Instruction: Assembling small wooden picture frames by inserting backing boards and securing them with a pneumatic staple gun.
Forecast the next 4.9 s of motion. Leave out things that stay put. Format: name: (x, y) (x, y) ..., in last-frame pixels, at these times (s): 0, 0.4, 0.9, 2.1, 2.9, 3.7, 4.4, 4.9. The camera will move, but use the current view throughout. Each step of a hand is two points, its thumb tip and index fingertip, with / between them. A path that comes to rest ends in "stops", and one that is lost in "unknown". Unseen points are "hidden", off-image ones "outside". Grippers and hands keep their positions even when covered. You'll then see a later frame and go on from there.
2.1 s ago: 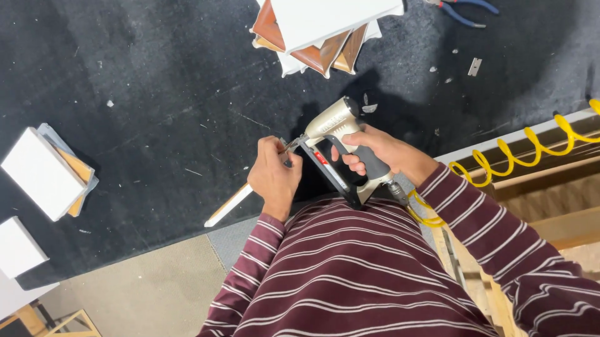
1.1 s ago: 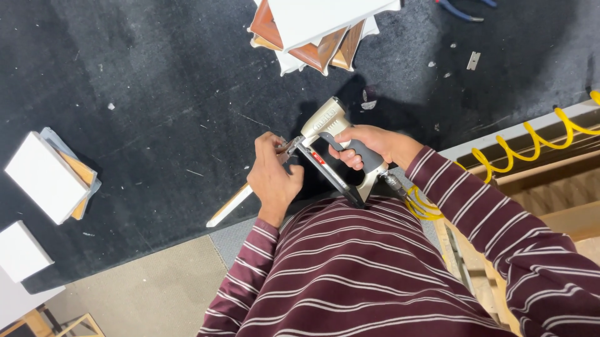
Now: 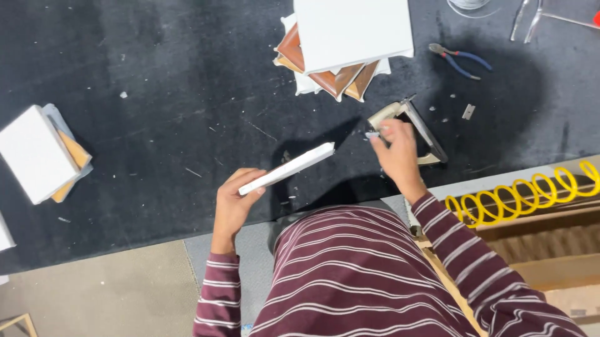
pneumatic staple gun: (410, 129) (410, 129) (410, 129) (404, 130) (397, 166) (391, 164) (412, 139) (411, 127)
small wooden frame with white canvas: (287, 169) (307, 162) (287, 178) (292, 177) (294, 176) (293, 174) (304, 162) (303, 166)
left hand: (267, 188)/(266, 171) (297, 180)/(300, 161) (332, 164)/(329, 150) (335, 154)/(330, 158) (335, 156)/(333, 155) (335, 156)/(334, 152) (305, 167)/(302, 156) (267, 185)/(267, 169)
right hand: (371, 139)/(382, 122) (327, 150)/(333, 156) (330, 154)/(328, 155) (385, 149)/(399, 123) (397, 148)/(382, 176) (390, 144)/(373, 177) (399, 142)/(409, 153) (389, 138)/(412, 118)

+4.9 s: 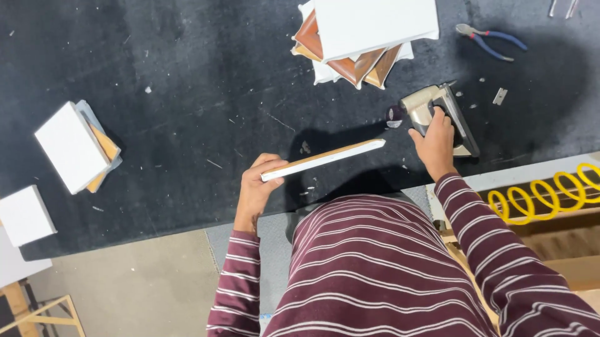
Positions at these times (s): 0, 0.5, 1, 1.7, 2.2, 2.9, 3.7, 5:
pneumatic staple gun: (438, 117) (440, 121) (440, 121) (440, 121) (440, 121) (429, 159) (421, 161) (414, 161)
small wooden frame with white canvas: (323, 159) (306, 167) (306, 170) (306, 174) (312, 172) stops
left hand: (288, 178)/(287, 162) (277, 186)/(277, 172) (359, 152)/(363, 145) (364, 156)/(363, 155) (364, 154)/(357, 159) (361, 155)/(356, 155) (361, 155)/(356, 156) (365, 161)/(365, 143)
right hand: (413, 130)/(439, 108) (355, 154)/(361, 151) (361, 151)/(362, 153) (355, 156)/(357, 157) (387, 139)/(398, 123) (424, 160)/(418, 168) (411, 160)/(406, 176) (408, 160)/(401, 175)

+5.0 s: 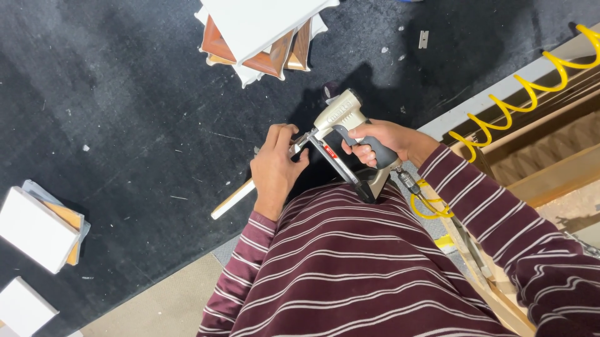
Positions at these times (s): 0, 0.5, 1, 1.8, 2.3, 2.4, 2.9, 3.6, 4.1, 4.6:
pneumatic staple gun: (351, 136) (366, 104) (387, 69) (384, 75) (384, 75) (384, 75) (384, 75) (387, 71) (390, 109) (378, 121)
small wooden frame with white canvas: (260, 179) (274, 161) (276, 156) (270, 158) (276, 168) (278, 169) (278, 171) (277, 166) (275, 162) (275, 161)
left hand: (306, 152)/(297, 135) (286, 159)/(277, 150) (266, 179)/(260, 159) (310, 140)/(311, 120) (311, 138)/(318, 130) (313, 139)/(318, 130) (319, 141)/(319, 136) (322, 137)/(320, 138) (317, 128)/(311, 133) (315, 128)/(309, 130)
right hand: (347, 136)/(348, 152) (361, 118)/(372, 121) (369, 90)/(385, 60) (307, 125)/(316, 135) (315, 134)/(314, 131) (315, 133)/(314, 130) (314, 134)/(313, 131) (372, 103)/(384, 61) (390, 108)/(389, 119) (375, 121)/(381, 137)

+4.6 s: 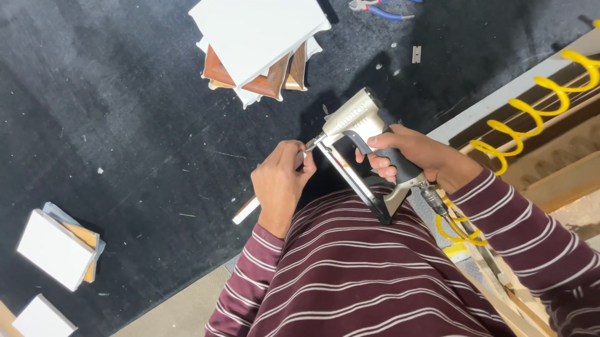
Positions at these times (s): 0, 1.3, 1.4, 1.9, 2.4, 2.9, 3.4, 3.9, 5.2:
pneumatic staple gun: (366, 145) (362, 145) (363, 142) (389, 82) (372, 85) stops
small wooden frame with white canvas: (271, 184) (269, 186) (269, 184) (291, 164) (274, 179) (270, 177) (155, 236) (24, 281) (28, 271)
left hand: (308, 151)/(303, 153) (311, 157)/(296, 140) (308, 158)/(294, 151) (268, 195)/(263, 179) (250, 205)/(247, 191) (250, 201)/(250, 192) (159, 281)/(177, 264) (49, 307)/(58, 293) (74, 239)/(50, 249)
right hand: (365, 143)/(372, 158) (361, 142)/(359, 159) (361, 138)/(365, 157) (374, 103)/(391, 76) (336, 131)/(334, 128) (317, 144)/(316, 142) (263, 160)/(258, 150) (188, 233)/(185, 226) (217, 242)/(217, 234)

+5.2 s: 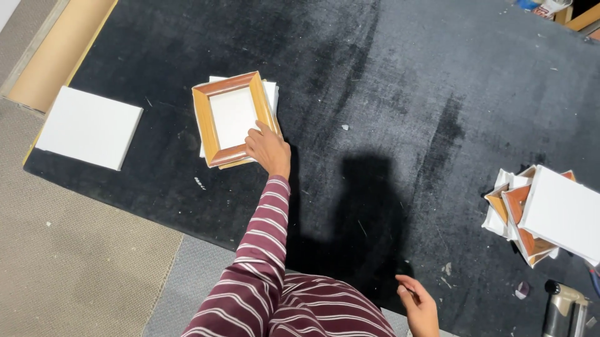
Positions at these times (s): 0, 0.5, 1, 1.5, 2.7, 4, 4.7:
small wooden frame with white canvas: (565, 213) (565, 213) (547, 206) (548, 203) (533, 301) (521, 302) (557, 323)
left hand: (276, 139)/(257, 123) (289, 135)/(268, 125) (398, 240)/(390, 219) (404, 251)/(398, 234) (517, 284)/(521, 282) (565, 322)/(564, 316) (581, 330)/(572, 332)
right hand: (400, 287)/(396, 278) (439, 307)/(436, 297) (573, 250)/(559, 247) (582, 238)/(579, 234) (536, 298)/(557, 298) (528, 302)/(530, 298) (512, 297)/(515, 293)

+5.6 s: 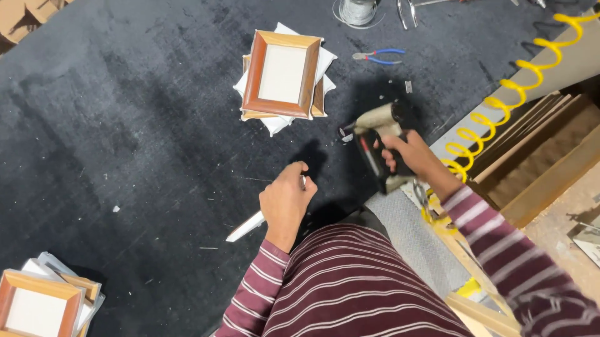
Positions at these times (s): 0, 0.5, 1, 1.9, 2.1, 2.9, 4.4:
pneumatic staple gun: (382, 140) (360, 182) (356, 182) (370, 142) (363, 142) (354, 149) (359, 145)
small wooden frame with white canvas: (267, 212) (271, 212) (269, 212) (282, 192) (272, 202) (261, 221) (266, 225)
left hand: (305, 180)/(304, 173) (308, 183)/(306, 180) (311, 186)/(307, 179) (263, 215)/(257, 198) (255, 231)/(250, 212) (300, 190)/(298, 174) (309, 182)/(307, 184)
right hand: (378, 137)/(386, 154) (360, 174)/(360, 191) (356, 172)/(357, 190) (351, 155)/(364, 136) (348, 155)/(360, 135) (302, 180)/(307, 183) (356, 167)/(355, 138)

